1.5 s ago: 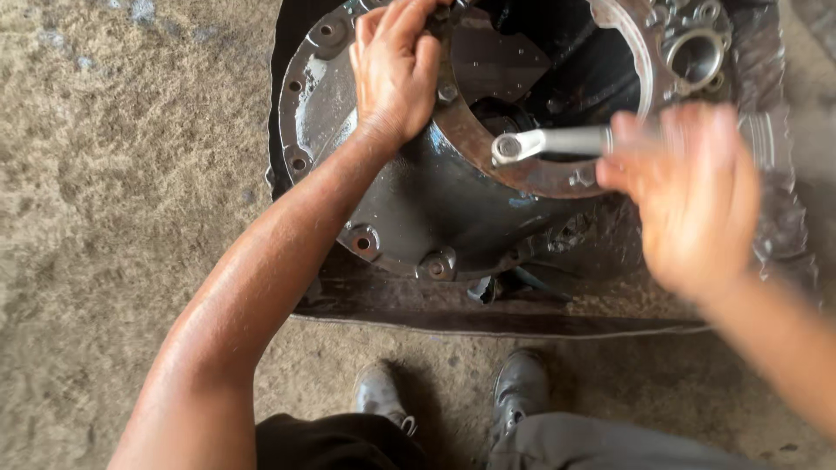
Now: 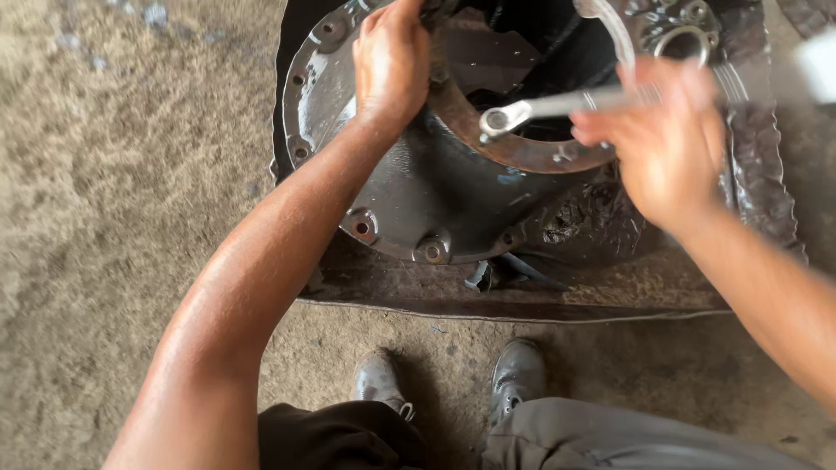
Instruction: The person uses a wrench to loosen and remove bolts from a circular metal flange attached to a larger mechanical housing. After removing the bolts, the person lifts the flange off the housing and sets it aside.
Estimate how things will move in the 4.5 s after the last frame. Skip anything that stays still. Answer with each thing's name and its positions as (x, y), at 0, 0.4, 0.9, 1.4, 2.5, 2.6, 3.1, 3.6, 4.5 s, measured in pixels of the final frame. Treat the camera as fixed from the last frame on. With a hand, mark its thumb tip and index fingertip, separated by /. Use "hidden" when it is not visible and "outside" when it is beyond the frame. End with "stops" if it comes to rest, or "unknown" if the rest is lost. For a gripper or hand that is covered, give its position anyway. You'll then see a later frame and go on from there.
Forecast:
long silver ring wrench: (653, 94) (380, 27) (625, 172) outside (609, 77) (609, 96) (606, 111) (601, 116) (683, 161)
steel hex bolt: (492, 125) (492, 121) (492, 114) (495, 100) (486, 116) (485, 113) (479, 115) (476, 122) (645, 135)
left hand: (414, 29)/(422, 0) (437, 164)/(445, 114) (498, 137)/(500, 110) (485, 130)/(491, 100) (499, 142)/(485, 113) (490, 139)/(464, 110) (506, 148)/(482, 111) (491, 147)/(469, 116) (520, 120)/(520, 116)
right hand: (688, 77)/(630, 79) (355, 47)/(382, 34) (619, 174)/(606, 159) outside (610, 46)/(593, 66) (604, 57)/(598, 68) (601, 67)/(602, 90) (594, 64)/(592, 87) (669, 142)/(657, 148)

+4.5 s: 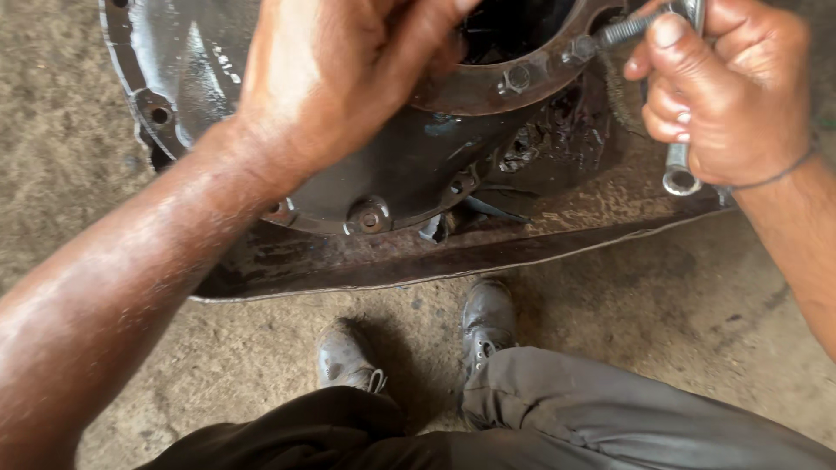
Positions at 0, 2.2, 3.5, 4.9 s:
long silver ring wrench: (686, 59) outside hidden hidden
steel hex bolt: (517, 78) (502, 91) hidden hidden
left hand: (458, 27)/(458, 20) (501, 138)/(450, 97) (511, 111)/(476, 73) (508, 102)/(475, 66)
right hand: (669, 32)/(649, 42) outside unknown

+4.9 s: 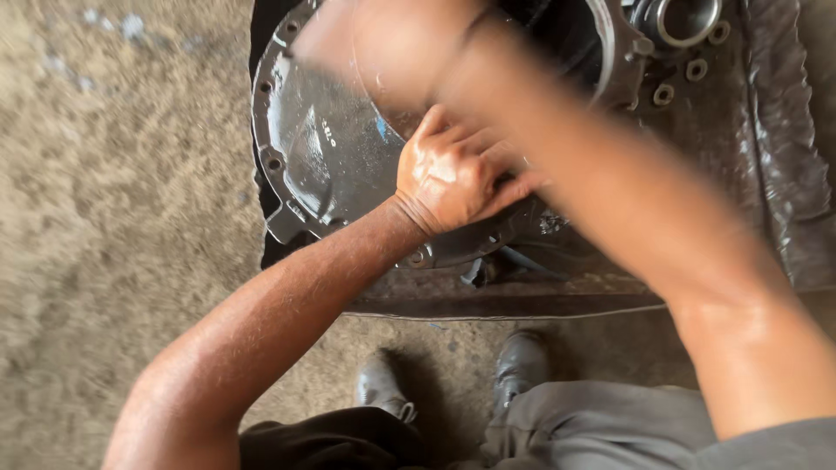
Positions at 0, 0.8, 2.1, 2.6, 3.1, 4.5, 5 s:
long silver ring wrench: hidden (618, 25) (483, 250) (632, 60) (616, 298) hidden (644, 280)
steel hex bolt: hidden hidden (543, 141) (571, 129) (554, 147) hidden (558, 150)
left hand: (541, 175)/(515, 146) (564, 181)/(514, 154) (558, 160)/(541, 119) (553, 166)/(546, 127) (552, 168)/(543, 128) (548, 166)/(541, 135) (555, 170)/(547, 135)

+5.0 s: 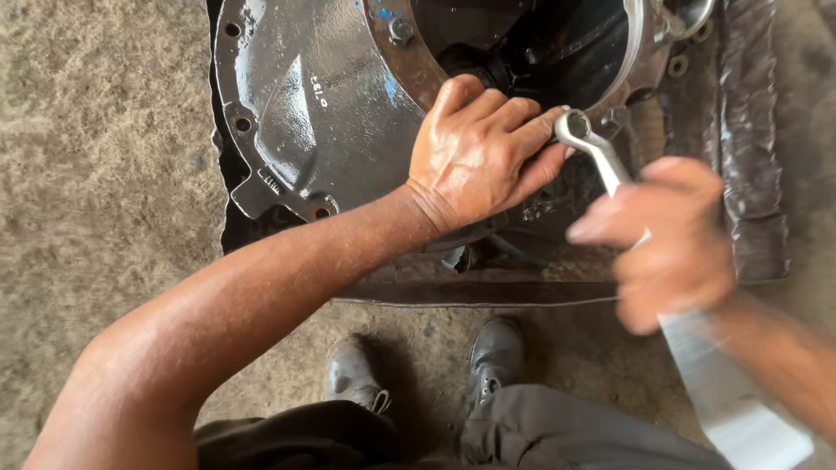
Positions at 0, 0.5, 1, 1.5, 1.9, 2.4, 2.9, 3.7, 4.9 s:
long silver ring wrench: (653, 268) (510, 38) (400, 21) (755, 159) (714, 136) (684, 157) (680, 172) (671, 198) (641, 184)
steel hex bolt: (573, 127) (562, 128) (563, 133) (565, 125) (568, 125) (556, 125) (562, 128) (561, 125) hidden
left hand: (563, 149)/(559, 110) (555, 150)/(537, 131) (558, 152)/(543, 119) (575, 150)/(539, 126) (579, 156)/(565, 104) (564, 156)/(554, 107) (566, 160)/(565, 108) (568, 161)/(553, 121) (552, 170)/(562, 108)
right hand: (597, 271)/(621, 259) (478, 21)/(484, 30) (461, 46)/(442, 59) (719, 70)/(726, 88) (706, 54)/(735, 78) (669, 73)/(696, 96) unknown

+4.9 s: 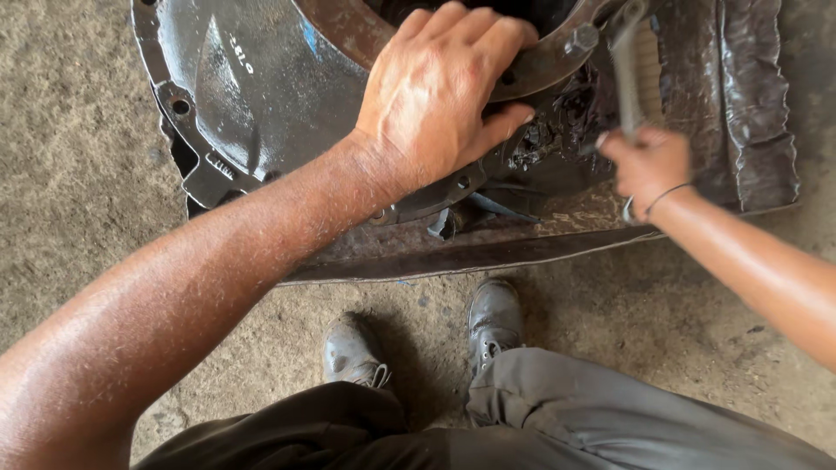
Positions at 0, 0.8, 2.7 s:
long silver ring wrench: (632, 117) outside hidden
left hand: (521, 111)/(522, 35) (599, 35)/(572, 34) (556, 86)/(533, 50)
right hand: (603, 136)/(607, 141) outside outside

